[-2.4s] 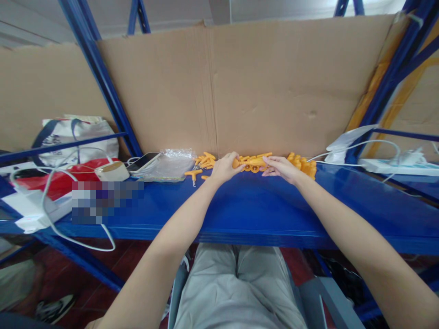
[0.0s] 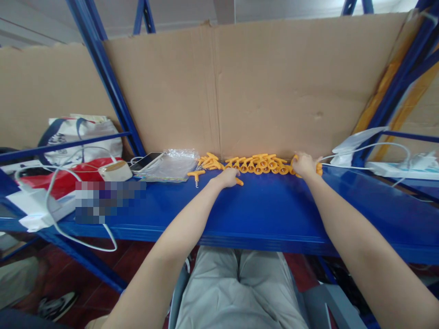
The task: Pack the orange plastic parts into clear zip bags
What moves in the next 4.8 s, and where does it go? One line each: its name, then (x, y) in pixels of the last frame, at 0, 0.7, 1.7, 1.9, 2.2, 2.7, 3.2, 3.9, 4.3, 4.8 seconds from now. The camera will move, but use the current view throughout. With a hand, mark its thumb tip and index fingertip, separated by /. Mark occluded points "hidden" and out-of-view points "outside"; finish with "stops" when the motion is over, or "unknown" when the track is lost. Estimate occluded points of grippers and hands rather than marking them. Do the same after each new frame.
orange T-handle with metal screw: (236, 180) (238, 180) (244, 182) (245, 181) (245, 180) (245, 180) (245, 180) (246, 180) (245, 175) (246, 172)
orange plastic sleeve: hidden hidden hidden hidden hidden (283, 170) (281, 174) (279, 172) (273, 172) (263, 173)
right hand: (294, 158)/(291, 153) (297, 165)/(292, 159) (298, 164)/(293, 160) (299, 162)/(294, 162) (300, 158)/(295, 158) (289, 162)/(285, 165) (283, 168)/(282, 170) (276, 177)/(278, 176) (277, 174)/(269, 172) (263, 176)/(257, 173)

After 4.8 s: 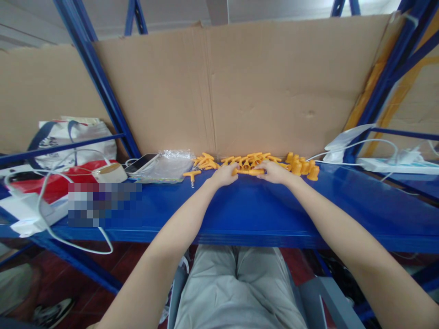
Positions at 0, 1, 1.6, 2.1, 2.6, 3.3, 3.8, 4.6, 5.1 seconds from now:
orange T-handle with metal screw: (241, 171) (239, 164) (237, 162) (237, 161) (237, 160) (237, 159) (237, 159) (247, 152) (273, 153)
orange plastic sleeve: (257, 172) (255, 162) (255, 161) (255, 160) (255, 158) (255, 157) (256, 157) (264, 150) (284, 156)
left hand: (236, 175)/(238, 169) (238, 167)/(236, 161) (240, 164)/(235, 160) (240, 163)/(236, 159) (241, 162)/(237, 158) (240, 161)/(237, 158) (240, 161)/(237, 157) (240, 160)/(238, 151) (216, 171)/(209, 163)
right hand: (258, 175)/(252, 172) (258, 162)/(257, 161) (257, 157)/(259, 165) (258, 156)/(260, 161) (258, 154)/(260, 160) (258, 155)/(260, 159) (258, 162)/(256, 153) (266, 147)/(269, 149) (279, 160)/(282, 153)

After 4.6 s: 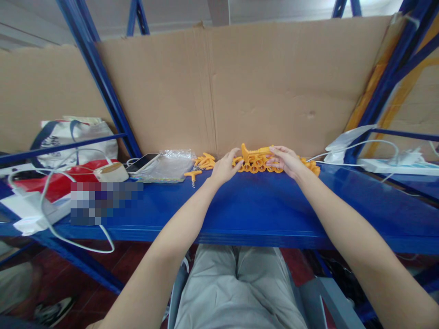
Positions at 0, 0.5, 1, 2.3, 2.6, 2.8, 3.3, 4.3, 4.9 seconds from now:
orange T-handle with metal screw: (248, 153) (275, 154) stops
orange plastic sleeve: (265, 151) (285, 156) (281, 161) (278, 162) (278, 162) (278, 162) hidden hidden hidden
orange T-handle with metal screw: (193, 175) (193, 175) (194, 174) (228, 179) (229, 179) (235, 179) (236, 172) (240, 166) (239, 164)
orange plastic sleeve: hidden hidden hidden (296, 172) (291, 176) (284, 177) (265, 170) (258, 165) (258, 164)
left hand: (241, 161)/(240, 151) (217, 171)/(210, 163) (220, 175)/(214, 169) (225, 175)/(230, 171) (222, 181)/(224, 179) (231, 182)/(230, 181) (236, 176)/(234, 172) (239, 169)/(238, 164) (239, 167)/(238, 162)
right hand: (267, 147)/(271, 149) (280, 160)/(283, 153) (276, 163)/(279, 156) (296, 164)/(297, 162) (285, 171)/(290, 170) (280, 179)/(283, 178) (267, 173)/(261, 171) (258, 167)/(249, 162) (256, 169)/(248, 161)

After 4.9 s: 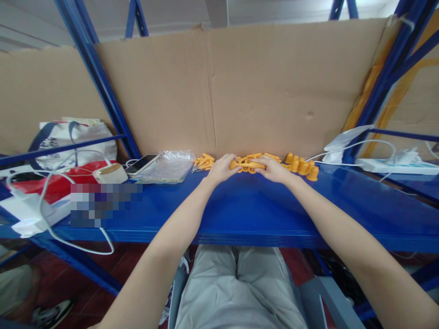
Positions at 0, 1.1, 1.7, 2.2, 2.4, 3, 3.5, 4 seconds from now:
orange T-handle with metal screw: (238, 164) (238, 161) (237, 161) (237, 160) (237, 160) (252, 151) (252, 149) (250, 155)
orange plastic sleeve: (257, 164) (254, 160) (254, 159) (255, 158) (254, 158) (268, 152) (260, 156) hidden
left hand: (238, 167)/(237, 162) (239, 165)/(235, 161) (239, 164)/(234, 160) (238, 164)/(235, 159) (239, 164)/(235, 159) (229, 162)/(227, 152) (216, 172)/(212, 165) (213, 172)/(212, 167)
right hand: (255, 169)/(247, 161) (257, 159)/(259, 161) (258, 159)/(259, 160) (258, 159)/(257, 159) (258, 157)/(258, 162) (265, 150)/(271, 152) (254, 158)/(256, 151) (249, 164)/(250, 155)

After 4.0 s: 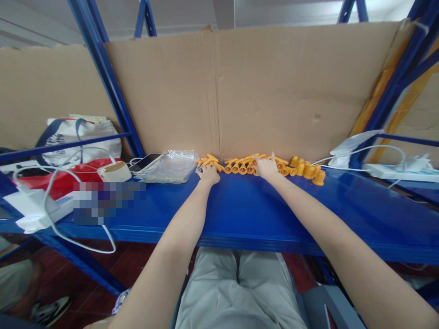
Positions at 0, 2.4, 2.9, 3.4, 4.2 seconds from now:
orange T-handle with metal screw: hidden (219, 170) (225, 176) (226, 178) (241, 173)
orange plastic sleeve: hidden (302, 177) (297, 179) (286, 180) (270, 173)
left hand: (217, 173)/(216, 168) (221, 166)/(219, 158) (218, 169)/(220, 167) (220, 177)/(222, 174) (239, 178)/(239, 173)
right hand: (254, 166)/(255, 157) (298, 167)/(298, 167) (293, 177)/(296, 175) (282, 183)/(286, 179) (271, 176)/(267, 174)

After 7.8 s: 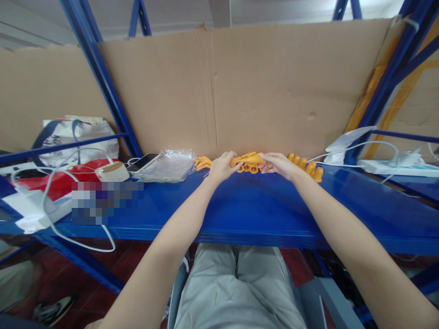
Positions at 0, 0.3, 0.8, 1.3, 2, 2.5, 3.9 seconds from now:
orange T-handle with metal screw: (238, 161) (239, 161) (252, 149) (261, 151) (244, 153) (244, 154) (249, 155)
orange plastic sleeve: (255, 159) (256, 159) (268, 151) (269, 158) hidden hidden hidden
left hand: (239, 163)/(236, 159) (240, 163)/(237, 159) (226, 161)/(222, 151) (214, 174)/(214, 170) (216, 164)/(220, 161) (218, 157)/(220, 155) (228, 174)/(224, 174)
right hand: (259, 155)/(260, 160) (259, 155)/(256, 157) (269, 147)/(273, 150) (266, 160)/(265, 155) (245, 158)/(245, 153) (242, 163)/(240, 158) (294, 165)/(304, 159)

